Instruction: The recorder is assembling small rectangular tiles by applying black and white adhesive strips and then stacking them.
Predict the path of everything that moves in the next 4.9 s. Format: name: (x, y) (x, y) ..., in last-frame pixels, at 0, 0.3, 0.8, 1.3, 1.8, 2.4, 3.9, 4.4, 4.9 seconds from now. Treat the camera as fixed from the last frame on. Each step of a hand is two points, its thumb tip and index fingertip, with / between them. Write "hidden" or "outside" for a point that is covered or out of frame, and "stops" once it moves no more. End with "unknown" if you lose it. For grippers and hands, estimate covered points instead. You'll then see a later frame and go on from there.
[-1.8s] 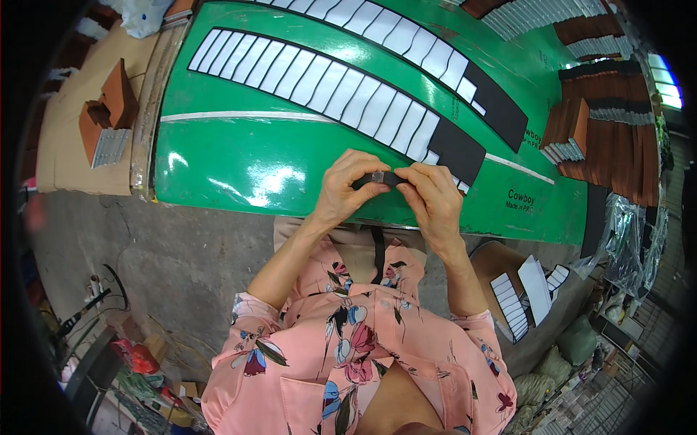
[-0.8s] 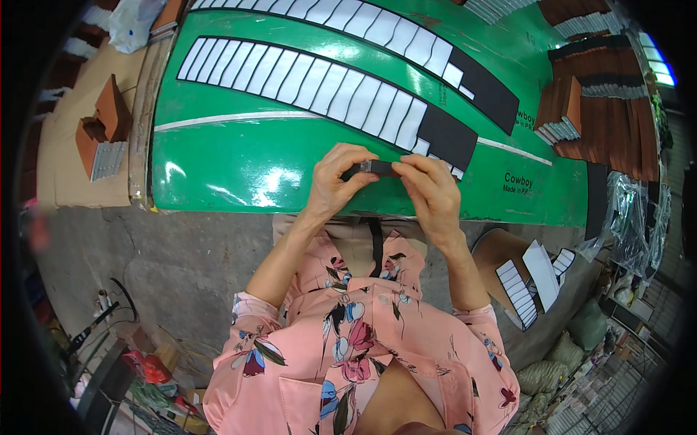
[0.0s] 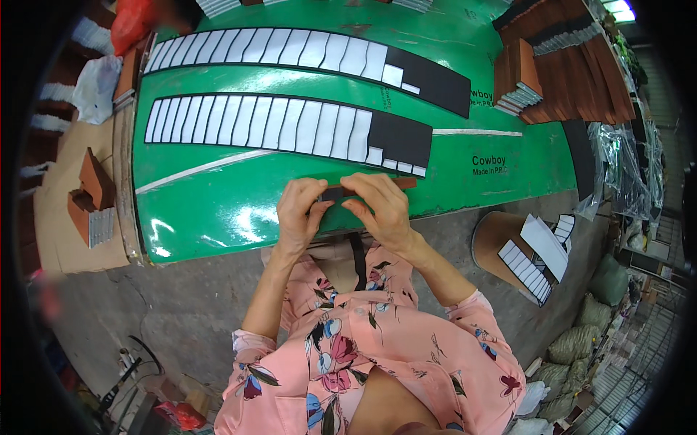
small black adhesive strip: hidden hidden hidden hidden hidden hidden (426, 100) (433, 98) (425, 137)
left hand: (328, 200)/(326, 184) (322, 196)/(335, 187) (317, 210)/(299, 172) (344, 112)/(351, 91) (389, 110)/(397, 90) (390, 112)/(397, 89) (389, 112)/(398, 90) (388, 111)/(398, 90) (416, 148)/(417, 120)
right hand: (348, 203)/(346, 188) (395, 166)/(393, 155) (435, 101)/(427, 91) (435, 105)/(415, 93) (432, 104)/(419, 92) (434, 111)/(423, 91) (424, 111)/(425, 95) (423, 105)/(429, 92) (427, 146)/(434, 121)

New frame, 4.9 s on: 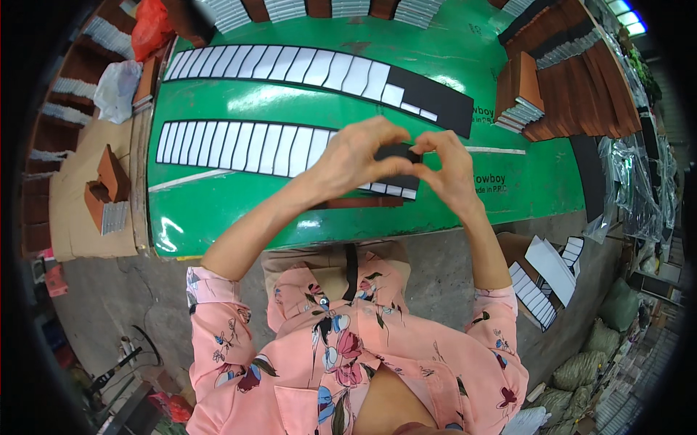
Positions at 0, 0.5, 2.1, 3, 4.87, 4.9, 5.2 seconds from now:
brown wood-grain tile: (357, 202) (357, 202) (348, 203) (349, 203) (381, 209) stops
small black adhesive strip: (412, 153) (361, 246) (393, 201) (393, 200) (428, 191) (425, 190) (420, 199)
left hand: (401, 164)/(404, 136) (360, 258)/(357, 239) (324, 213)/(314, 192) (321, 212)/(313, 196) (349, 224)/(340, 191) (347, 224)/(338, 192) (349, 223)/(345, 195)
right hand: (416, 162)/(422, 138) (374, 255)/(374, 236) (403, 208)/(402, 196) (400, 210)/(400, 194) (424, 210)/(439, 184) (424, 210)/(437, 184) (420, 214)/(424, 196)

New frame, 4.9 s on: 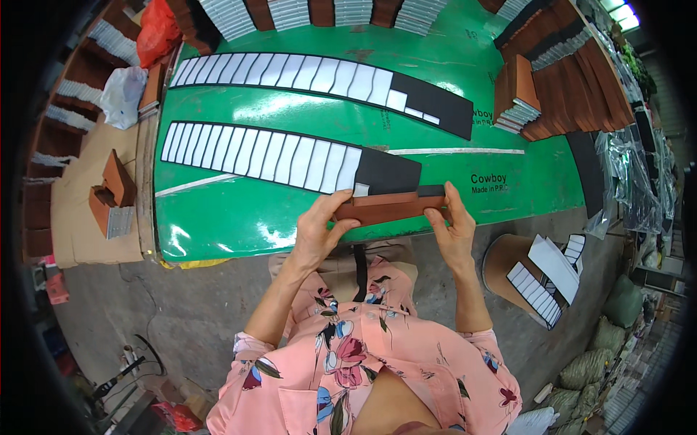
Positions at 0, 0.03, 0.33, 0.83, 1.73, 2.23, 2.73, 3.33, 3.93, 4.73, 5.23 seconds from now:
brown wood-grain tile: (389, 207) (388, 207) (390, 209) (405, 184) (471, 144) (535, 75) (526, 81) (520, 75) stops
brown wood-grain tile: hidden hidden hidden hidden hidden hidden hidden (104, 197) (273, 201) (345, 205) (344, 201)
black sheet of white adhesive strips: (290, 159) (290, 159) (290, 159) (290, 159) (290, 159) (290, 159) (290, 159) (290, 159) (290, 159) (289, 145) (300, 127)
small black adhesive strip: (431, 190) (429, 190) (424, 198) (443, 149) hidden hidden hidden hidden hidden hidden hidden
left hand: (356, 225)/(347, 193) (354, 225)/(345, 193) (356, 224)/(352, 196) (373, 190)/(359, 158) (445, 171)/(457, 169) (280, 213)/(289, 201) (215, 220)/(219, 208) (125, 199)/(112, 198) (263, 255)/(262, 220) (321, 242)/(317, 210) (320, 225)/(313, 202)
right hand: (429, 209)/(442, 183) (428, 209)/(440, 184) (425, 213)/(428, 195) (437, 216)/(437, 206) (435, 214)/(469, 147) (516, 89)/(540, 83) (519, 93)/(536, 84) (506, 120)/(512, 103) (399, 191)/(395, 170) (383, 164)/(382, 163) (389, 142)/(392, 150)

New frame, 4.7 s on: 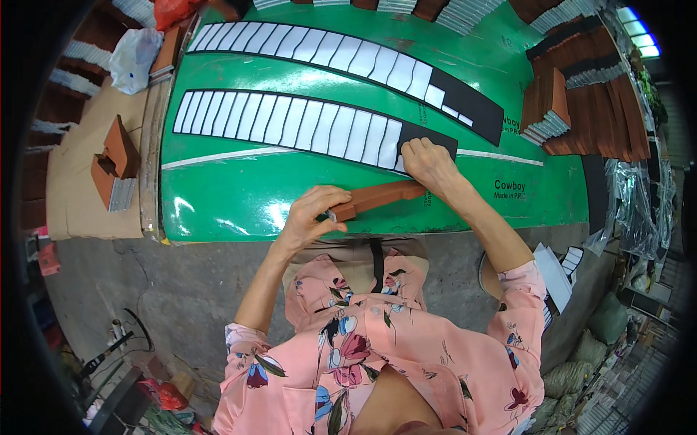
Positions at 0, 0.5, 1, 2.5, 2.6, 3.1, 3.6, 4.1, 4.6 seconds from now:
brown wood-grain tile: (377, 198) (377, 192) (360, 194) (357, 198) (357, 199) (374, 191) (378, 192) (373, 196) (370, 195)
black sheet of white adhesive strips: (316, 126) (329, 109) stops
small black adhesive strip: hidden (414, 142) (378, 184) (347, 199) (347, 200) (348, 196) (339, 200) (332, 205) (331, 205)
left hand: (348, 233)/(347, 199) (348, 215)/(343, 191) (349, 211)/(343, 190) (351, 211)/(342, 191) (352, 211)/(343, 192) (350, 208)/(342, 190) (336, 209)/(350, 199) (335, 212)/(343, 203) (331, 210)/(331, 193)
right hand: (414, 160)/(414, 158) (425, 139)/(426, 147) (383, 190)/(374, 181) (358, 204)/(349, 190) (358, 205)/(350, 191) (373, 209)/(355, 194) (448, 138)/(444, 129) (479, 142)/(474, 127) (480, 137)/(477, 127)

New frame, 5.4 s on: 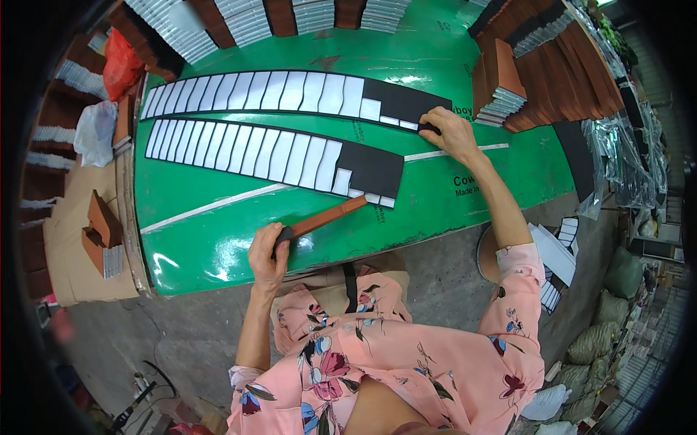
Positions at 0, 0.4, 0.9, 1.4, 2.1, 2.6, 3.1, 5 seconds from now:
brown wood-grain tile: (323, 217) (327, 216) (306, 222) (297, 254) (297, 254) (297, 254) (299, 242) (304, 233)
small black adhesive strip: (285, 235) (288, 232) (266, 234) (264, 246) hidden hidden (261, 257) (270, 246)
small black adhesive strip: (429, 128) (443, 127) (391, 178) (346, 267) (339, 270) (344, 280) (361, 215) (343, 219)
left hand: (284, 240)/(279, 227) (288, 237)/(282, 223) (268, 242)/(261, 223) (346, 279)/(336, 258) (343, 282)/(332, 264) (331, 300)/(319, 272) (272, 264)/(263, 245) (286, 248)/(276, 235)
right hand: (423, 135)/(424, 122) (444, 115)/(441, 114) (394, 184)/(385, 168) (357, 268)/(342, 240) (352, 279)/(343, 259) (355, 285)/(346, 270) (362, 229)/(358, 213) (355, 223)/(350, 211)

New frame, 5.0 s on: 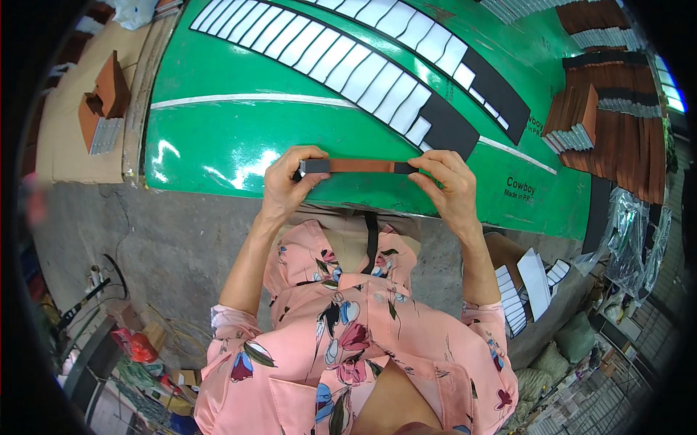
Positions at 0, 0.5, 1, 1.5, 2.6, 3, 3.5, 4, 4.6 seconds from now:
brown wood-grain tile: (357, 165) (358, 164) (355, 160) (355, 164) (491, 173) (521, 184) (535, 156) (497, 211) (506, 160)
small black adhesive strip: (317, 165) (316, 163) (315, 157) (317, 164) (475, 127) (510, 137) (506, 128) (478, 185) hidden
small black adhesive strip: (404, 167) (405, 166) (398, 162) hidden (543, 171) (568, 188) (573, 131) (524, 253) hidden
left hand: (325, 174)/(320, 155) (326, 174)/(319, 155) (326, 170)/(317, 153) (324, 171)/(318, 153) (473, 156)/(466, 142) (506, 159)/(497, 146) (489, 135)/(500, 145) (456, 180)/(473, 162) (478, 221)/(504, 218)
right hand: (414, 177)/(416, 163) (413, 179)/(418, 153) (409, 175)/(407, 157) (403, 179)/(397, 165) (485, 197)/(481, 179) (486, 191)/(489, 161) (483, 188)/(489, 146) (547, 230)/(494, 186) (519, 199)/(508, 172)

